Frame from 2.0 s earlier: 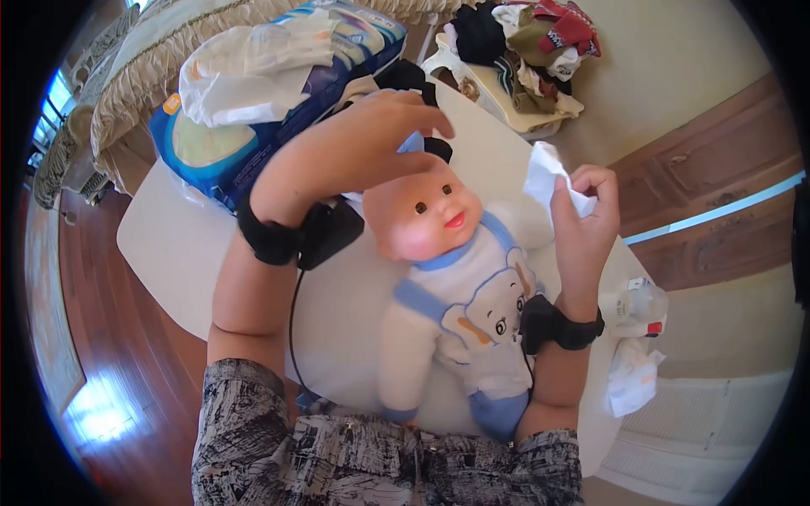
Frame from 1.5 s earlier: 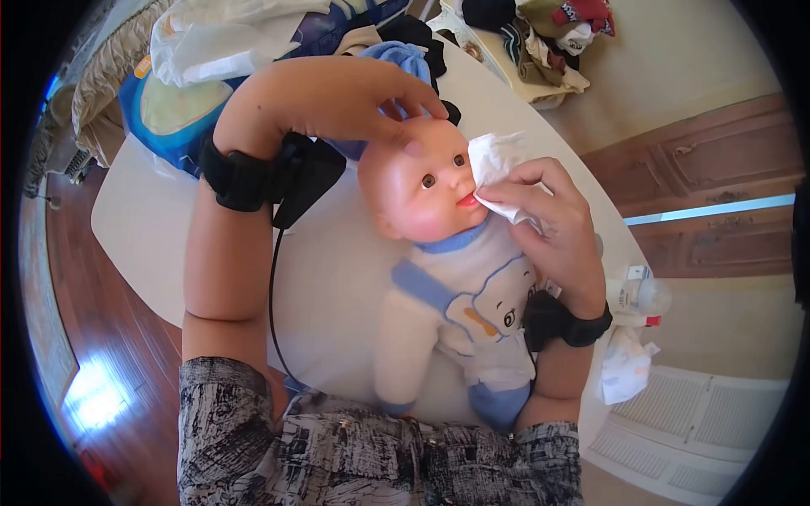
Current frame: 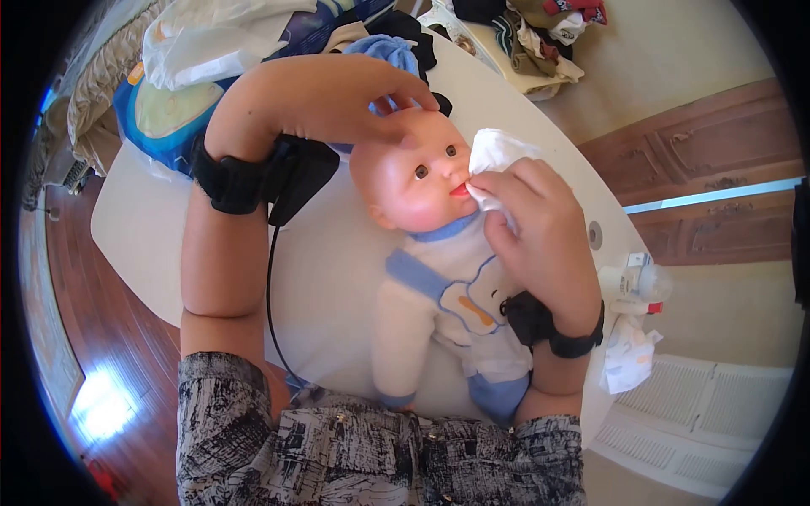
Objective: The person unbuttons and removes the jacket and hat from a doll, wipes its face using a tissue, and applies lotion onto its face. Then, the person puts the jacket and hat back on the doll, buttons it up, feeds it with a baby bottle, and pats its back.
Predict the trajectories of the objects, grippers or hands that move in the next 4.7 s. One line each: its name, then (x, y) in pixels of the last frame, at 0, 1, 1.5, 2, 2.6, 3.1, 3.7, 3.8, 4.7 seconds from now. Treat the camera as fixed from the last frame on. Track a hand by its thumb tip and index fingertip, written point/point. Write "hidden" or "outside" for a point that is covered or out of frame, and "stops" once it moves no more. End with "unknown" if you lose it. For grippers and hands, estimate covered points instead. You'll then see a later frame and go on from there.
white tissue: (496, 159) (503, 146) (484, 139) (466, 129) (420, 122) (382, 215) (422, 191) (412, 215) (422, 150)
left hand: (400, 137)/(421, 111) (379, 148)/(419, 106) (390, 160)/(431, 105) (369, 153)/(414, 103) (360, 112)/(395, 109) (370, 121)/(392, 110) stops
right hand: (508, 207)/(493, 181) (506, 157)/(507, 132) (500, 172)/(476, 140) (487, 160)/(461, 125) (452, 172)/(417, 119) (422, 269)/(388, 261) (460, 228)/(416, 209) (453, 250)/(406, 239) (465, 185)/(417, 154)

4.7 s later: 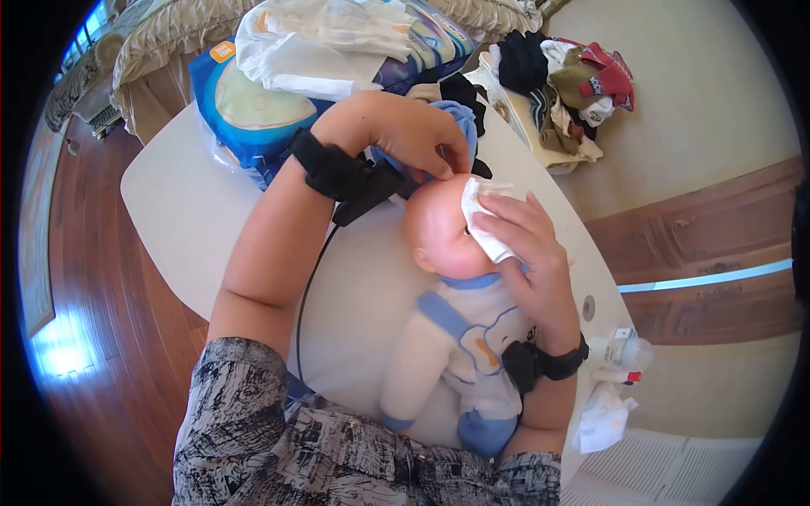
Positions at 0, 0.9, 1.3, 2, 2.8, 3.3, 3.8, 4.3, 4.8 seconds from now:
white tissue: (483, 218) (531, 236) (539, 248) (452, 271) (541, 259) (545, 234) (487, 197) (540, 220) (427, 236)
left hand: (447, 179)/(458, 175) (447, 176)/(458, 173) (447, 178)/(458, 175) (447, 174)/(455, 175) (449, 173)/(458, 172) (448, 173)/(458, 173) (444, 176)/(456, 173) (444, 177)/(459, 176) (437, 158)/(458, 174)
right hand: (508, 251)/(482, 221) (535, 249)/(526, 231) (542, 255)/(533, 244) (474, 285)/(453, 258) (548, 267)/(541, 248) (547, 242)/(538, 219) (499, 218)/(486, 189) (547, 218)/(544, 217) (431, 283)/(427, 275)

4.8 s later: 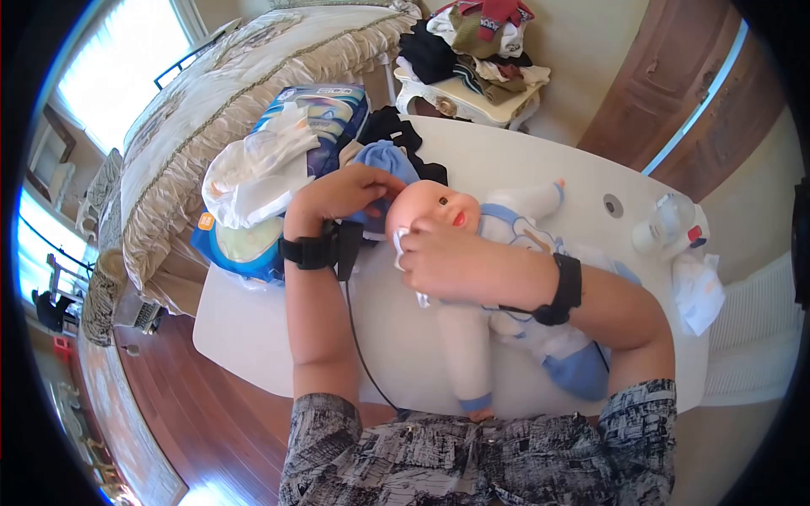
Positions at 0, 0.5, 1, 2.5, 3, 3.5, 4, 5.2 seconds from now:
white tissue: (404, 249) (470, 237) (484, 192) hidden hidden hidden hidden (663, 305)
white lotion bottle with red cap: (680, 243) (680, 243) (680, 243) (682, 238) (691, 247) (616, 214) (522, 193) (563, 155)
left hand: (377, 193)/(402, 191) (383, 194)/(405, 192) (384, 199)/(398, 193) (388, 196)/(403, 189) (384, 182)/(389, 176) (536, 171)/(529, 111) (511, 151)/(497, 128) (520, 147)/(521, 143)
right hand: (430, 279)/(423, 275) (496, 263)/(489, 262) (513, 196)/(509, 195) (671, 234)/(690, 234) (698, 238)/(699, 237) (613, 216)/(600, 147) (531, 193)/(499, 172) (586, 144)/(560, 141)

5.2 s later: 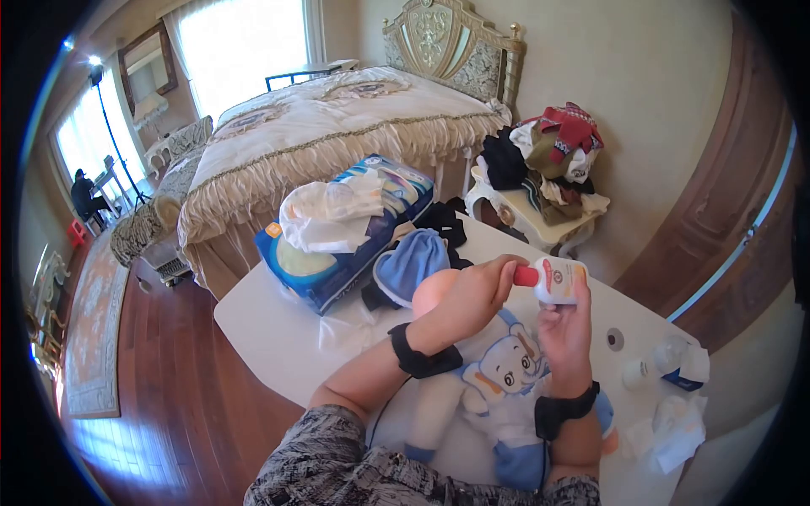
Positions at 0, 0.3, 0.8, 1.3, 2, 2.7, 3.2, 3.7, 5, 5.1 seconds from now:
white lotion bottle with red cap: (556, 280) (571, 277) (559, 298) (559, 303) (568, 306) (574, 280) (540, 286) (539, 322) (669, 389) (667, 390)
left hand: (517, 265)/(524, 263) (499, 255)/(532, 261) (481, 270)/(525, 282) (486, 272)/(531, 285) (482, 264)/(524, 278) (501, 266)/(537, 264) (500, 256)/(493, 224) (523, 281)/(531, 250) (444, 212)/(467, 188) (448, 212)/(475, 192)
right hand: (583, 275)/(564, 269) (597, 275)/(579, 267) (564, 300)/(567, 284) (564, 305)/(569, 287) (576, 313)/(581, 287) (592, 279)/(577, 269) (557, 295)/(530, 283) (529, 336)/(520, 301) (660, 386)/(679, 375) (659, 388)/(679, 377)

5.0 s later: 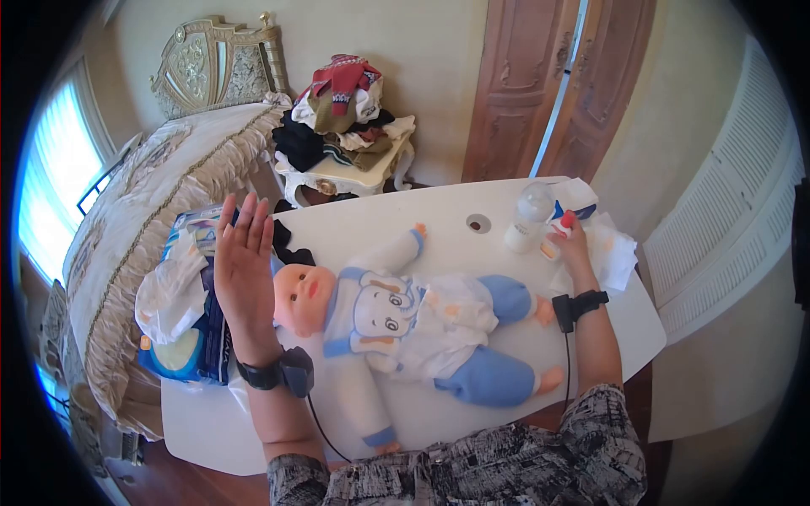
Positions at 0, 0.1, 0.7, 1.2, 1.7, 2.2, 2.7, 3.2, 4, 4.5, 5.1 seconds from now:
left hand: (222, 230)/(234, 196) (226, 228)/(243, 194) (210, 228)/(280, 193) (184, 238)/(241, 199) (260, 281)/(265, 271) (260, 287)/(273, 279) stops
right hand: (550, 234)/(562, 215) (551, 236)/(564, 216) (345, 304)/(310, 229) (287, 272)/(260, 259) (338, 257)/(314, 262) (326, 284)/(294, 291) (330, 277)/(311, 292) (332, 267)/(298, 274) (298, 289)/(284, 261) (300, 292)/(283, 265) (303, 292)/(291, 259)

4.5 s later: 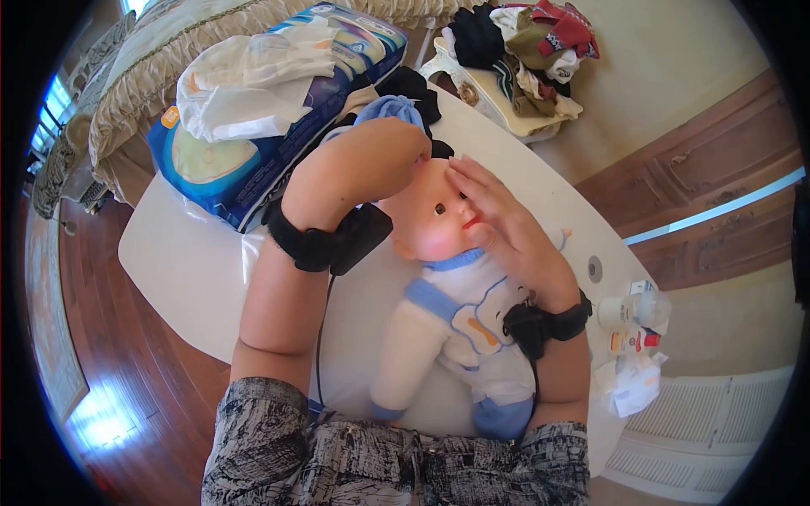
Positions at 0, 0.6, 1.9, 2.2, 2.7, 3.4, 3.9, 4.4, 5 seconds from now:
left hand: (399, 164)/(418, 160) (402, 164)/(418, 160) (412, 168)/(417, 164) (476, 169)/(456, 161) (445, 148)/(455, 162) (434, 144)/(449, 153) (435, 143)/(449, 151) unknown
right hand: (465, 228)/(459, 170) (460, 224)/(465, 167) (497, 219)/(490, 201) (486, 223)/(482, 195) (487, 224)/(483, 195) (456, 295)/(443, 233) (441, 279)/(439, 211) (474, 288)/(461, 251) (483, 273)/(471, 218)

